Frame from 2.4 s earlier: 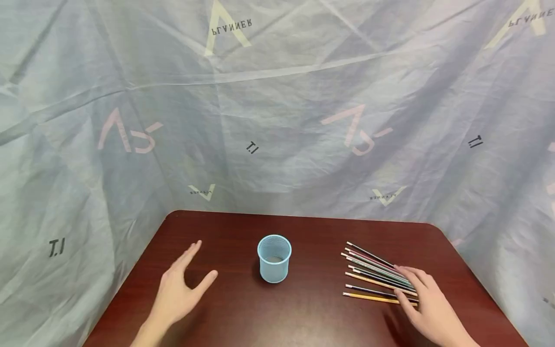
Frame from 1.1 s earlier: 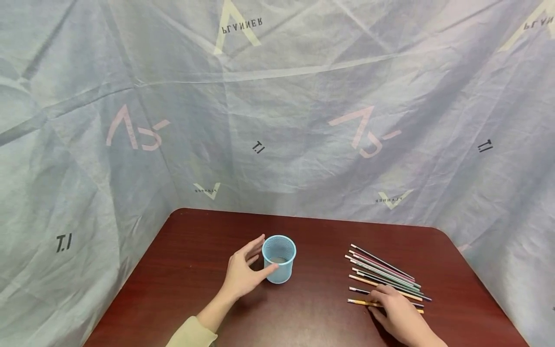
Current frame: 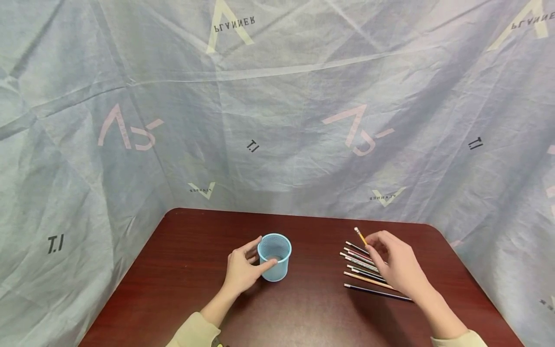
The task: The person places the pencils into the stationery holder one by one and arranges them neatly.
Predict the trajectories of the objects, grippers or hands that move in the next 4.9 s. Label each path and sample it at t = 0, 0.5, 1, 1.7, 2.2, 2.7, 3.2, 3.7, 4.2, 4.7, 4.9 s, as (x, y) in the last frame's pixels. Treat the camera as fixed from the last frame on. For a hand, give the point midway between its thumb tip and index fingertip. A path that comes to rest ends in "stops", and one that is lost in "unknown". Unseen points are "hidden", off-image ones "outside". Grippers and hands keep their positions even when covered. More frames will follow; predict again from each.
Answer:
yellow pencil: (372, 250) (345, 224) (312, 209) (276, 227) (269, 238) (268, 242) stops
right hand: (370, 247) (347, 214) (316, 200) (277, 216) (267, 228) (265, 233) (264, 233) (265, 230) (288, 218) (321, 220) (332, 226)

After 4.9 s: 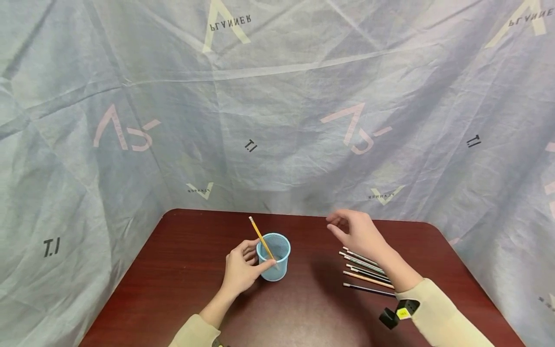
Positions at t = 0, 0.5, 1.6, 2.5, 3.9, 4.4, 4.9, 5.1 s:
dark blue pencil: (379, 292) (379, 292) (379, 292) (376, 286) (341, 227) (322, 218) (308, 216) (303, 216)
right hand: (330, 225) (367, 238) (372, 290) (368, 284) (342, 224) (327, 214) (315, 212) (310, 212)

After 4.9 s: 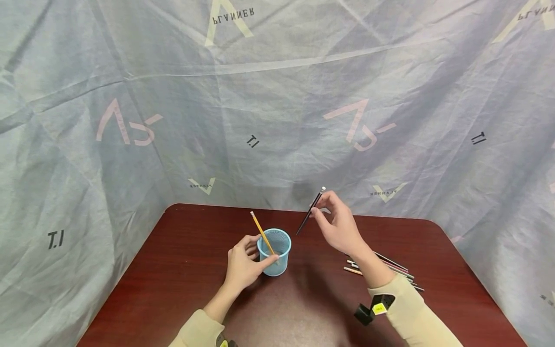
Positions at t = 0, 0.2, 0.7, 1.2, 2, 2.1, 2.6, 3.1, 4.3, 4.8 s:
dark blue pencil: (310, 212) (305, 212) (289, 217) (277, 229) (271, 235) (271, 235) (269, 235) stops
right hand: (317, 209) (311, 209) (294, 213) (277, 222) (271, 229) (271, 229) (269, 229) (267, 229) (291, 223) (311, 225)

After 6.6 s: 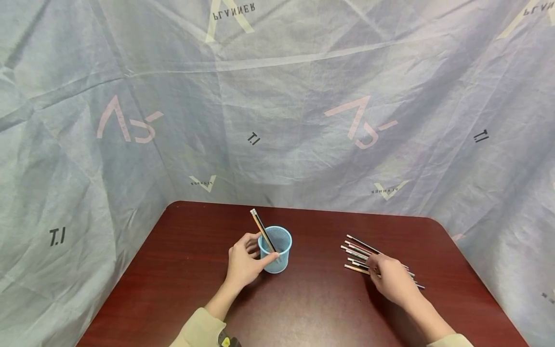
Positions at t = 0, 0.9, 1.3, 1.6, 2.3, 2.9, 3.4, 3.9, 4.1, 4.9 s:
orange-yellow pencil: (379, 276) (379, 278) (374, 269) (355, 244) (327, 221) (302, 205) (289, 209) (281, 221) (278, 224) (272, 233)
right hand: (372, 268) (374, 277) (365, 264) (356, 244) (328, 215) (306, 202) (293, 206) (283, 216) (280, 218) (272, 227)

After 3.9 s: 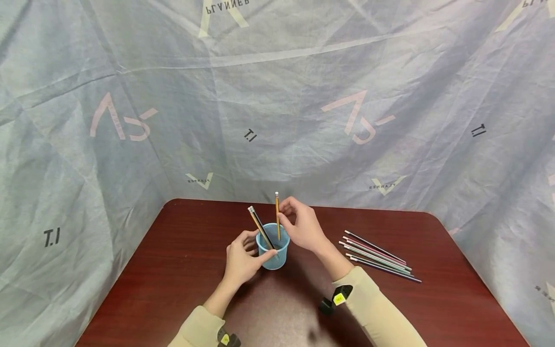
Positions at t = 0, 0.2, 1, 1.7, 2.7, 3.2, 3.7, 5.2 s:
orange-yellow pencil: (278, 219) (275, 221) (269, 230) stops
right hand: (281, 213) (278, 215) (270, 224) (266, 226) (286, 219) (313, 212) (352, 224) (374, 265)

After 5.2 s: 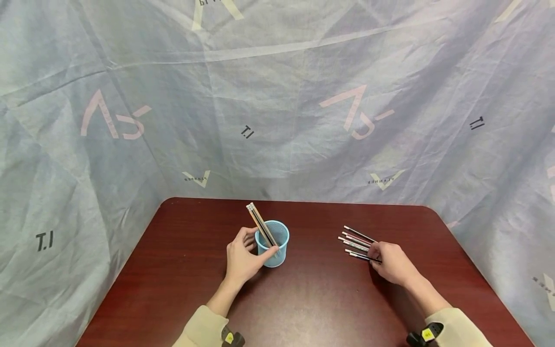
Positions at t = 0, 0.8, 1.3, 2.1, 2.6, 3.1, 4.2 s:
dark blue pencil: (382, 262) (378, 262) (378, 261) (367, 240) (341, 215) (314, 203) (283, 209)
right hand: (374, 260) (371, 261) (371, 262) (364, 236) (343, 208) (319, 198) (288, 203)

